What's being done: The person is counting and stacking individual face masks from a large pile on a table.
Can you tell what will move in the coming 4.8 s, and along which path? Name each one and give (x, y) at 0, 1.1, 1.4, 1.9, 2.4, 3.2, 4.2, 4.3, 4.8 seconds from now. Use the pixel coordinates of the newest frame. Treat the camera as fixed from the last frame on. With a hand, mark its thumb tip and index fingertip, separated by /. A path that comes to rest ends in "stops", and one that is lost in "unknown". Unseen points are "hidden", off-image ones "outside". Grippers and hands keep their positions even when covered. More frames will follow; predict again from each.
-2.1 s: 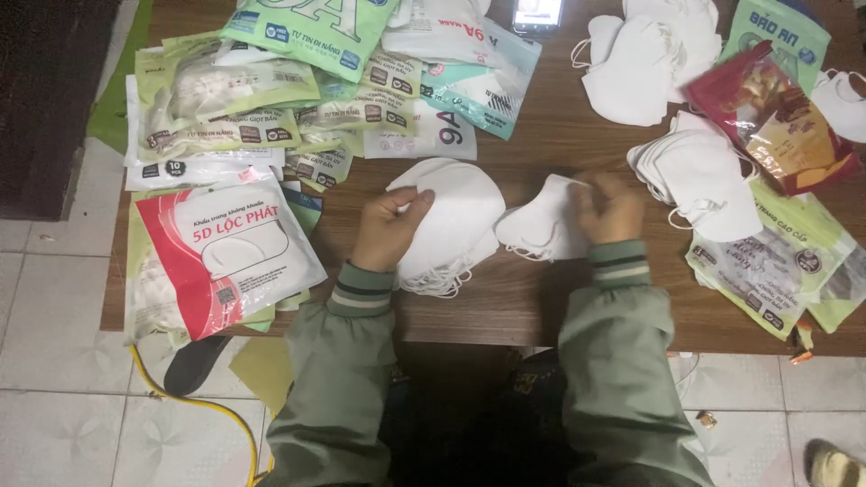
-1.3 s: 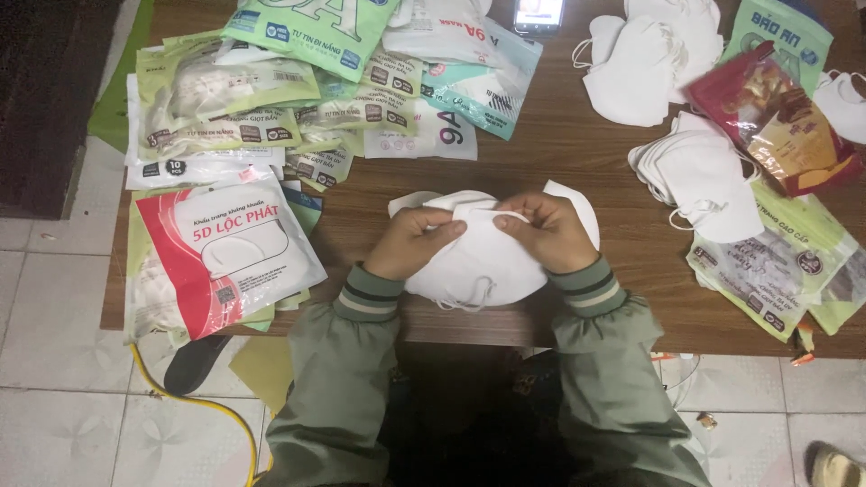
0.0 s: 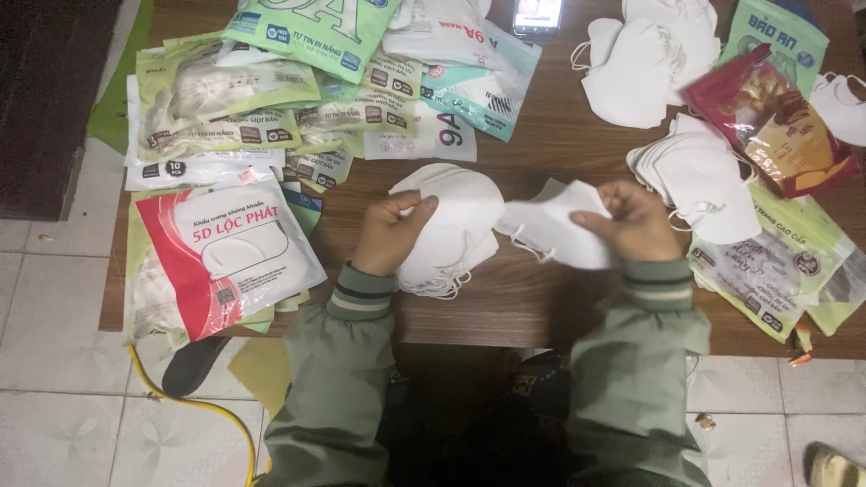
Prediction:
stack of white face masks: (449, 227) (468, 248) (460, 238) (458, 241) (450, 238) (455, 248) (357, 168) (374, 174) (442, 208)
pile of white face masks: (440, 260) (440, 260) (440, 260) (440, 260) (440, 260) (440, 260) (467, 220) (501, 212) (539, 229)
white face mask: (558, 225) (477, 262) (464, 237) (462, 241) (449, 238) hidden hidden hidden hidden
white face mask: hidden (562, 212) (562, 212) (551, 216) (511, 270) (451, 255) (337, 172) (354, 177) (441, 208)
left hand: (424, 200)/(430, 202) (470, 231)/(477, 224) (450, 214)/(457, 209) (450, 214)/(454, 209) (448, 211)/(452, 208) (450, 223)/(453, 222) (313, 165)/(314, 138) (327, 168)/(329, 145) (413, 187)/(420, 177)
right hand: (576, 215)/(588, 198) (487, 237)/(491, 226) (568, 199)/(572, 186) (570, 210)/(577, 200) (524, 240)/(532, 228) (510, 204)/(512, 193) (425, 274)/(421, 238) (458, 256)/(460, 221) (546, 197)/(590, 157)

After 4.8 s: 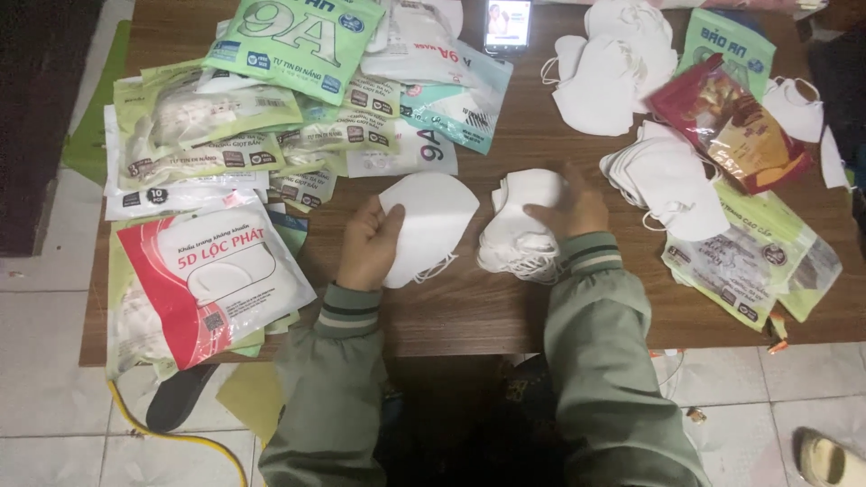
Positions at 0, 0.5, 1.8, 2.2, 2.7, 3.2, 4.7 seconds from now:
stack of white face masks: (428, 223) (435, 227) (432, 243) (435, 243) (424, 231) (441, 248) (423, 229)
white face mask: (528, 211) (535, 203) (432, 243) (435, 243) (424, 231) hidden hidden
white face mask: hidden hidden (521, 218) (521, 218) (531, 200) (450, 244) (423, 229)
white face mask: hidden hidden hidden hidden hidden (549, 212) (501, 226)
left hand: (398, 204)/(404, 194) (406, 208)/(420, 202) (418, 216)/(422, 217) (416, 215)/(422, 217) (399, 209)/(404, 212) (414, 207)/(424, 214) (398, 207)/(403, 208)
right hand: (527, 207)/(565, 166) (573, 179)/(580, 172) (512, 199)/(526, 175) (527, 211)/(564, 172) (576, 179)/(582, 176) (485, 208)/(488, 202) (531, 198)/(539, 189)

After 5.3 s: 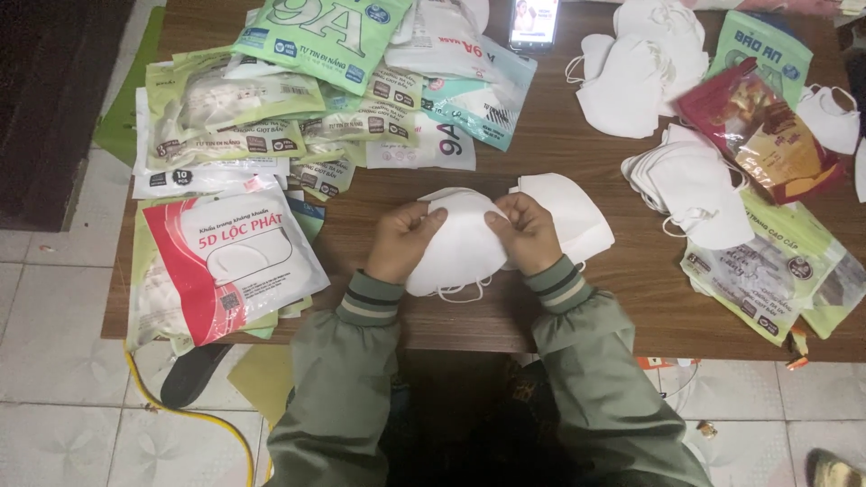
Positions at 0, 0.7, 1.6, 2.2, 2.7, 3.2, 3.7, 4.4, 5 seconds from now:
white face mask: (457, 246) (446, 226) hidden hidden hidden hidden hidden hidden hidden
white face mask: (564, 214) (540, 214) (471, 231) (464, 236) (465, 236) (463, 239) (463, 239) (461, 228) (448, 228)
left hand: (440, 208)/(445, 213) (419, 202)/(425, 204) (436, 200)/(443, 204) (439, 202)/(449, 210) (440, 199)/(452, 206) (440, 201)/(454, 208) (452, 207)/(456, 207) (439, 205)/(427, 172) (439, 211)/(446, 198)
right hand: (492, 213)/(495, 211) (553, 210)/(582, 184) (506, 199)/(508, 181) (499, 199)/(509, 196) (504, 197)/(512, 203) (486, 208)/(498, 191) (472, 216)/(496, 180) (556, 208)/(591, 180) (565, 213)/(584, 194)

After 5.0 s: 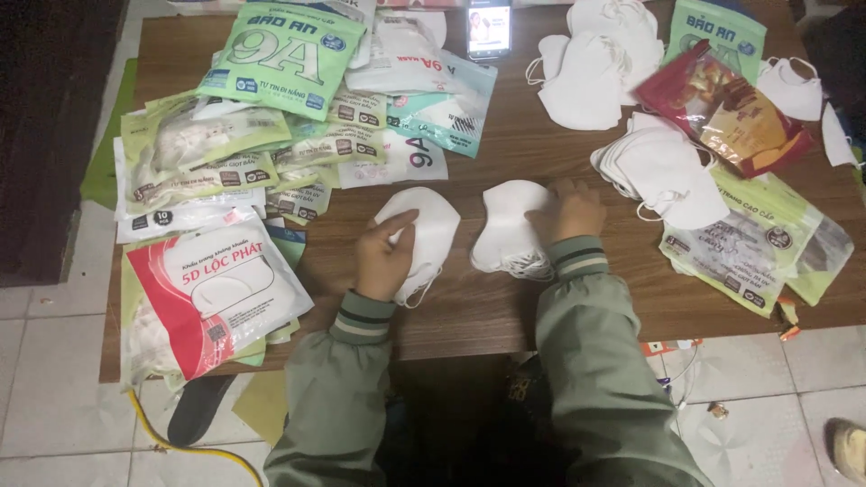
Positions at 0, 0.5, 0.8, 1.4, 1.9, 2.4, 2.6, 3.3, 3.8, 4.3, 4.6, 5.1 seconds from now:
stack of white face masks: (421, 239) (413, 236) (435, 249) (428, 245) (427, 250) (429, 248) (429, 247) (427, 245) (413, 237) (434, 252) (425, 242) (428, 243)
white face mask: (514, 223) (509, 213) (446, 256) (433, 248) (431, 251) (433, 249) (433, 248) (432, 246) (416, 237) hidden hidden hidden
white face mask: hidden hidden (551, 223) (551, 223) (551, 223) (551, 223) (551, 223) (529, 225) (521, 237) (433, 258) (421, 247) (426, 248)
left hand: (411, 224)/(417, 211) (412, 216)/(405, 205) (416, 220)/(418, 216) (405, 217)/(409, 214) (403, 220)/(409, 218) (404, 220)/(407, 217) (402, 220)/(407, 216) (403, 215)/(407, 216) (390, 211)/(397, 211) (419, 220)/(425, 223) (401, 213)/(407, 216) (401, 214)/(409, 217)
right hand: (536, 212)/(553, 192) (529, 191)/(541, 180) (472, 218)/(476, 207) (524, 216)/(548, 185) (533, 215)/(542, 187) (537, 213)/(545, 186) (538, 215)/(549, 187) (537, 197)/(543, 184) (526, 202)/(526, 195) (465, 226)/(471, 220) (523, 203)/(529, 188) (534, 215)/(556, 190)

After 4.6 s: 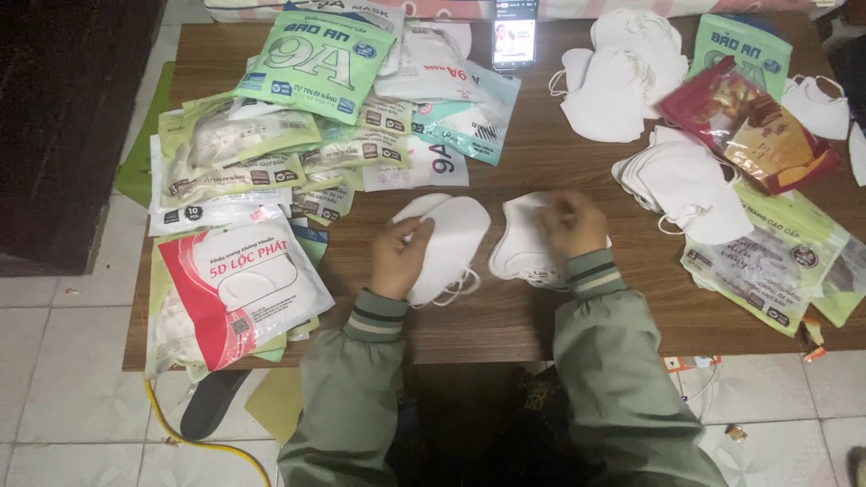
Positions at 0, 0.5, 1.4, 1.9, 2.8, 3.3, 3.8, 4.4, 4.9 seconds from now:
white face mask: (529, 234) (529, 234) (467, 250) (455, 244) (442, 243) hidden hidden hidden hidden
white face mask: hidden hidden (552, 228) (552, 228) (522, 218) (460, 249) (448, 242) (447, 244) (437, 241)
white face mask: hidden hidden hidden hidden hidden (535, 229) (535, 229) (535, 229) (517, 217)
right hand: (543, 211)/(550, 196) (554, 224)/(576, 200) (491, 219)/(493, 218) (554, 210)/(562, 196) (553, 202)/(552, 199) (493, 226)/(494, 227) (544, 219)/(554, 204) (555, 225)/(565, 206) (561, 197)/(568, 191)

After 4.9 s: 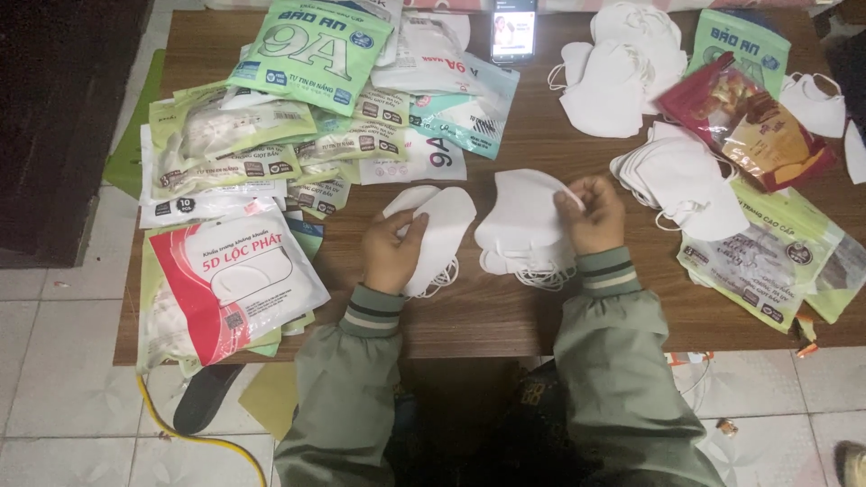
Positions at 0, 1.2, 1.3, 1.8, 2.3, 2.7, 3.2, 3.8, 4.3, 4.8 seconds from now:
stack of white face masks: (434, 237) (445, 241) (445, 242) (446, 241) (441, 241) (448, 246) (455, 246) (444, 241) (439, 242) (455, 248)
white face mask: (524, 214) (448, 242) (448, 242) (451, 242) (444, 242) hidden hidden hidden hidden hidden
white face mask: hidden (527, 230) (527, 230) (527, 230) (533, 225) (486, 241) (459, 245) (448, 241) (442, 242) hidden
white face mask: hidden hidden hidden hidden hidden (569, 226) (569, 226) (569, 226) (518, 223) (463, 249)
left hand: (417, 212)/(416, 212) (425, 216)/(427, 216) (424, 216)/(428, 217) (423, 215)/(427, 217) (422, 215)/(421, 217) (430, 219)/(432, 220) (429, 218)/(431, 219) (427, 218)/(425, 217) (427, 216)/(423, 216) (440, 221)/(438, 222)
right hand: (560, 193)/(568, 188) (542, 229)/(562, 202) (543, 228)/(560, 204) (543, 227)/(565, 201) (559, 205)/(565, 195) (505, 212)/(505, 208) (492, 216)/(495, 210) (555, 221)/(564, 207) (560, 197)/(555, 193) (495, 215)/(494, 217)

